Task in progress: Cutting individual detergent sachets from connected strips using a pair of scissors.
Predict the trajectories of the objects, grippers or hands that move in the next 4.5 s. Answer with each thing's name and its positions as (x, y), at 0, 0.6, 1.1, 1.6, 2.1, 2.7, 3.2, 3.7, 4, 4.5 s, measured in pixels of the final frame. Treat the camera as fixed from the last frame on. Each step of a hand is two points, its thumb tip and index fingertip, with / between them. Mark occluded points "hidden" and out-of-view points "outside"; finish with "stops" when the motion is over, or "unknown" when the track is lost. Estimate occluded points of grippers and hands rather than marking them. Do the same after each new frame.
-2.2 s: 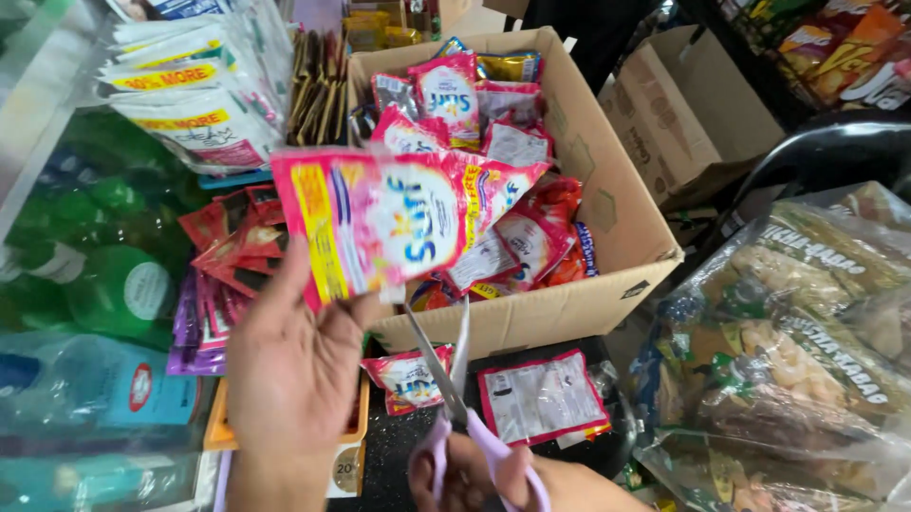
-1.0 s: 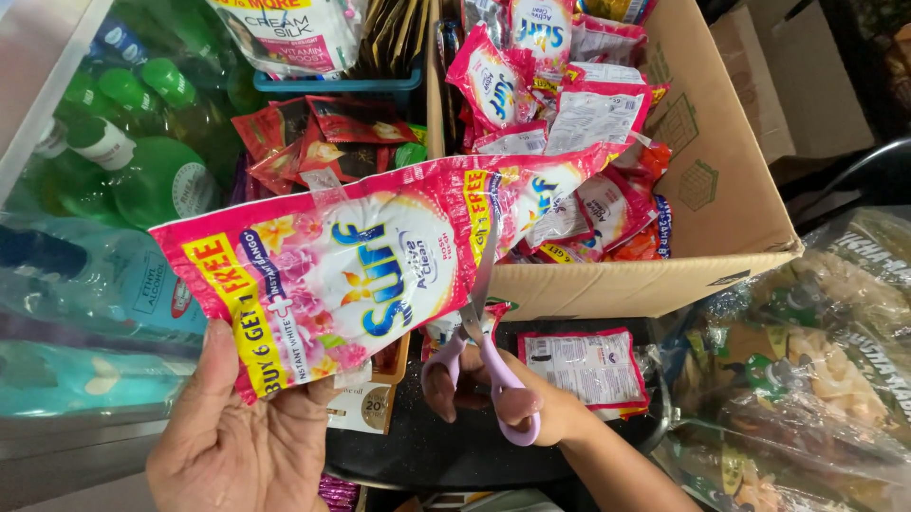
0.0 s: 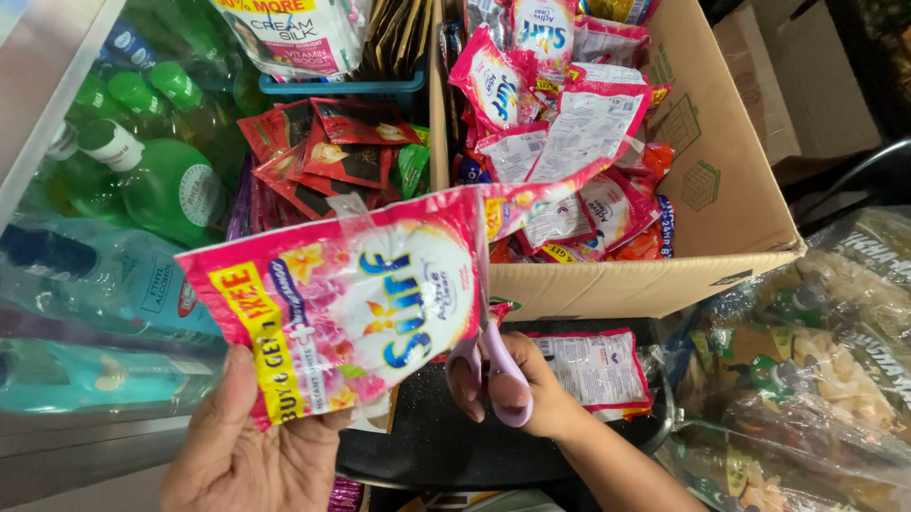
scissors with lilac handles: (484, 321) (495, 295) (800, 293) (796, 392) (726, 385) (700, 408) (740, 386) (666, 384) (592, 399) (538, 353)
pink Surf sachet with yellow banner: (339, 306) (328, 332) (535, 118) outside outside (582, 45) stops
pink and white Surf sachet: (534, 199) (566, 209) (566, 209) (566, 209) (566, 209) (566, 209) (597, 178) (530, 181) (426, 341) (386, 364)
strip of pink Surf sachets: (587, 135) (591, 127) (591, 127) (591, 127) (591, 127) (591, 127) (601, 106) (586, 103) (557, 190) (524, 192)
left hand: (220, 362)/(277, 299) (206, 377)/(256, 310) unknown
right hand: (508, 391)/(477, 395) (503, 362)/(494, 375) (823, 407)/(679, 364) (796, 431)/(705, 415) (688, 405)/(662, 405) (680, 455)/(657, 450) (728, 469)/(665, 432) (677, 432)/(626, 412) (628, 473)/(578, 454) (581, 415)/(540, 417)

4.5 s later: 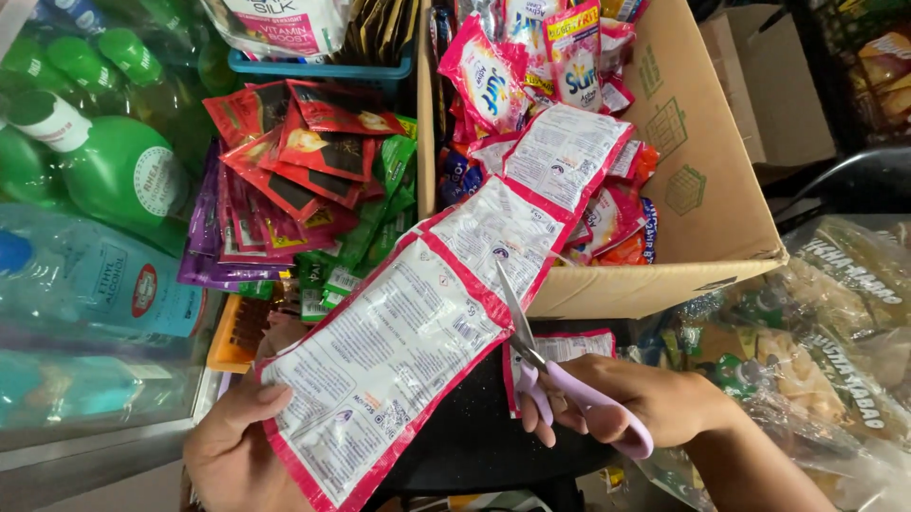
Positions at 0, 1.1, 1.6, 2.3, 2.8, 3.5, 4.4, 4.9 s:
scissors with lilac handles: (538, 361) (525, 359) (513, 351) (486, 332) (465, 316) (668, 351) (725, 307) (689, 313)
pink and white Surf sachet: (382, 370) (369, 377) (365, 383) (350, 386) (323, 381) (403, 281) (501, 358) (497, 367)
left hand: (272, 396)/(307, 329) (257, 411)/(296, 347) (252, 425)/(276, 365) (247, 427)/(268, 372) (204, 417)/(240, 352) (372, 286)/(355, 199) (452, 344)/(416, 307) (459, 343)/(425, 314)
right hand: (585, 428)/(535, 425) (545, 419)/(560, 421) (549, 406)/(567, 410) (503, 372)/(525, 391) (486, 365)/(503, 379) (695, 412)/(641, 416) (614, 418)/(606, 372) (594, 437)/(576, 386)

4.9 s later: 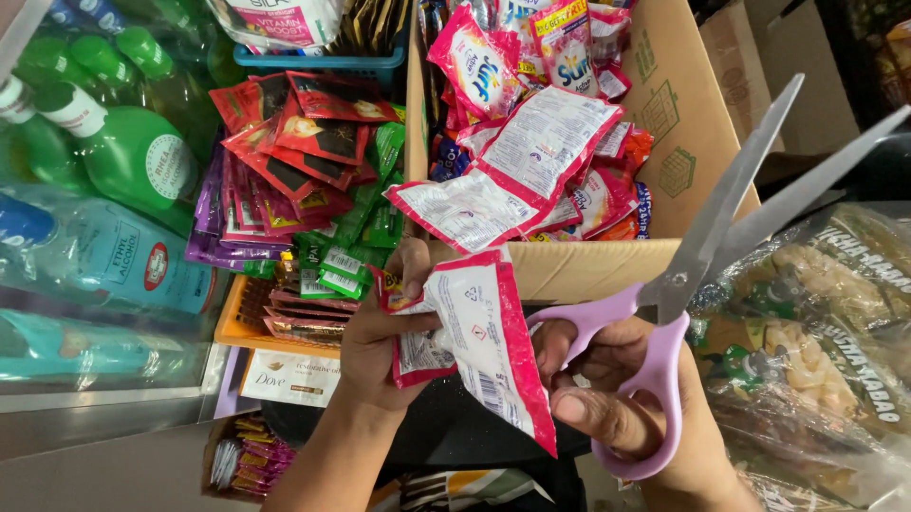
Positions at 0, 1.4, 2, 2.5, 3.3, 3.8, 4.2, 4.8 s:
scissors with lilac handles: (669, 296) hidden (524, 376) stops
pink and white Surf sachet: (470, 341) (419, 349) (446, 340) (489, 346) (456, 359) (324, 407) stops
strip of pink Surf sachets: (512, 174) (512, 174) (512, 174) (512, 174) (510, 181) (523, 178) (545, 80) (512, 49)
left hand: (438, 320)/(408, 292) (429, 365)/(429, 299) (461, 382)/(441, 329) (480, 373)/(475, 352) (439, 346)/(456, 335) (436, 246)/(391, 187) outside outside
right hand: (562, 410)/(552, 365) (496, 386)/(506, 356) (542, 331)/(524, 324) (573, 345)/(549, 337) (481, 276)/(477, 230) (539, 180)/(508, 170) outside (524, 13)/outside

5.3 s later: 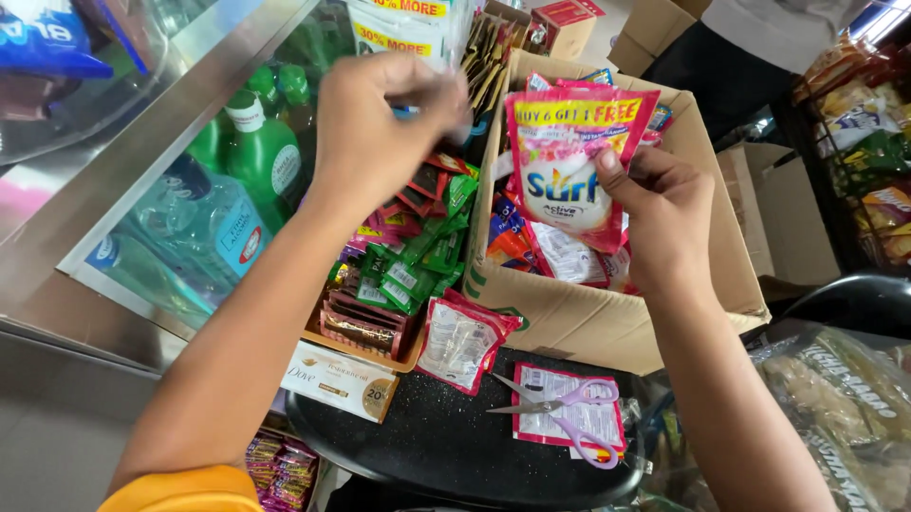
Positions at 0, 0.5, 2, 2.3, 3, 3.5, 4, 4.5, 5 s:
pink and white Surf sachet: (458, 344) (458, 344) (458, 344) (458, 344) (458, 344) (458, 344) (479, 345) (436, 402) (429, 402)
strip of pink Surf sachets: (572, 171) (530, 186) (528, 207) (514, 202) (490, 195) (531, 195) (567, 222) (556, 232) (556, 232)
left hand: (460, 79)/(443, 84) (582, 181)/(503, 218) (512, 232)/(497, 211) (497, 225)/(485, 210) (487, 206)/(476, 195) (528, 167)/(513, 163) (592, 181)/(563, 167) (476, 349)/(446, 249) (471, 348)/(418, 268)
right hand: (599, 158)/(592, 157) (553, 224)/(555, 233) (573, 141)/(568, 150) (567, 112)/(564, 122) (704, 238)/(703, 229) (515, 340)/(537, 318) (505, 326)/(518, 324) (503, 333)/(512, 326) (489, 342)/(514, 306)

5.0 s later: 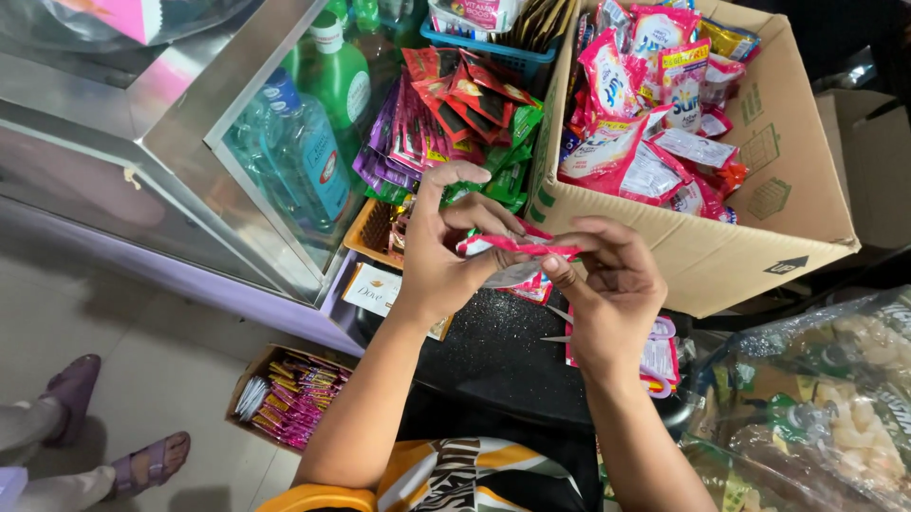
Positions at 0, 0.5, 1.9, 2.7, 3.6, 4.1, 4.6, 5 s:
pink and white Surf sachet: (515, 256) (498, 267) (509, 265) (530, 283) (540, 272) stops
strip of pink Surf sachets: (619, 159) (619, 159) (619, 159) (619, 159) (609, 157) (666, 38) (597, 162) (562, 230)
left hand: (532, 257)/(485, 178) (500, 250)/(467, 198) (518, 262)/(486, 200) (544, 269)/(526, 229) (668, 39)/(665, 20) outside/(659, 25) (605, 169)/(665, 55) (577, 177)/(579, 154)
right hand: (546, 259)/(572, 225) (539, 260)/(591, 223) (569, 263)/(613, 239) (562, 278)/(570, 268) (637, 128)/(635, 135) (720, 29)/(721, 14) (717, 301)/(734, 276) (641, 366)/(657, 327)

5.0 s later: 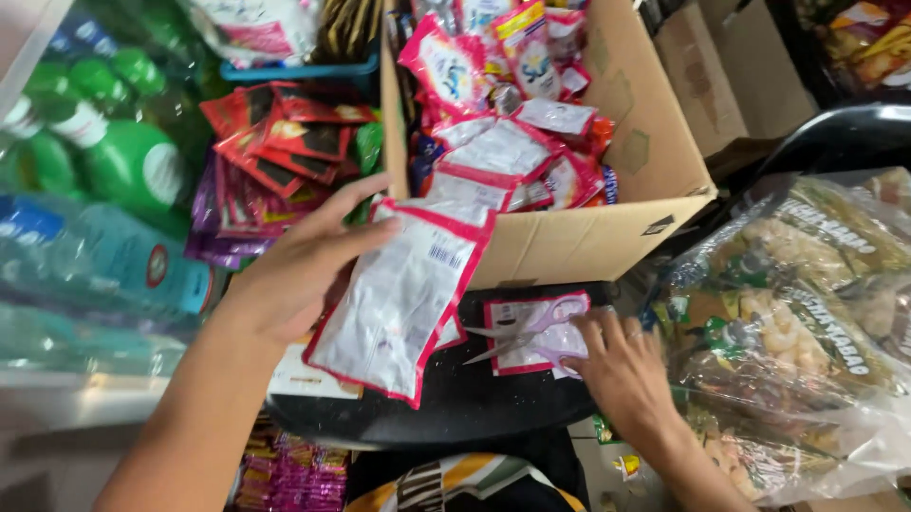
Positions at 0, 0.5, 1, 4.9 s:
scissors with lilac handles: (530, 336) (539, 346) (569, 333) (510, 377)
strip of pink Surf sachets: (413, 277) (425, 201) (426, 190) (457, 81)
left hand: (389, 230)/(401, 184) (430, 187)/(424, 98) (424, 147)/(426, 66) unknown
right hand: (564, 362)/(570, 314) (570, 361)/(574, 333) (591, 369)/(588, 342) (426, 98)/(438, 55)

